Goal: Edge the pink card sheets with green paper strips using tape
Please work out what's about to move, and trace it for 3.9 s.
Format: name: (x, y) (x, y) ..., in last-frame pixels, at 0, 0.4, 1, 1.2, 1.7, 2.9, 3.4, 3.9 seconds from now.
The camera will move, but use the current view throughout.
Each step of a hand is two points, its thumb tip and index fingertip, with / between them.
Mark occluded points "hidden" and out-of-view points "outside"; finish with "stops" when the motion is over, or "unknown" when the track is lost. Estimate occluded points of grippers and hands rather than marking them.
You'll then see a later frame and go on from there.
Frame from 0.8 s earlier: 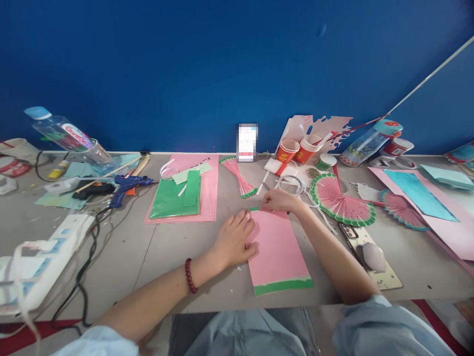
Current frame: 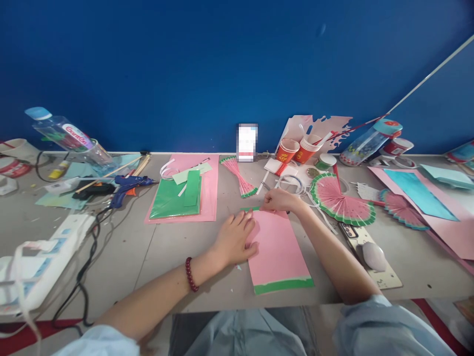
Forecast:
left hand: (257, 243)/(256, 223) (257, 242)/(256, 223) (254, 239)/(253, 222) (254, 239)/(254, 219) (254, 237)/(255, 217) (256, 237)/(256, 214) (256, 237)/(255, 213) (251, 234)/(252, 224)
right hand: (264, 209)/(273, 211) (270, 208)/(275, 209) (261, 210)/(268, 210) (261, 210)/(268, 210) (261, 210)/(269, 210) (268, 208)/(275, 209) (271, 207)/(277, 209) (266, 199)/(275, 203)

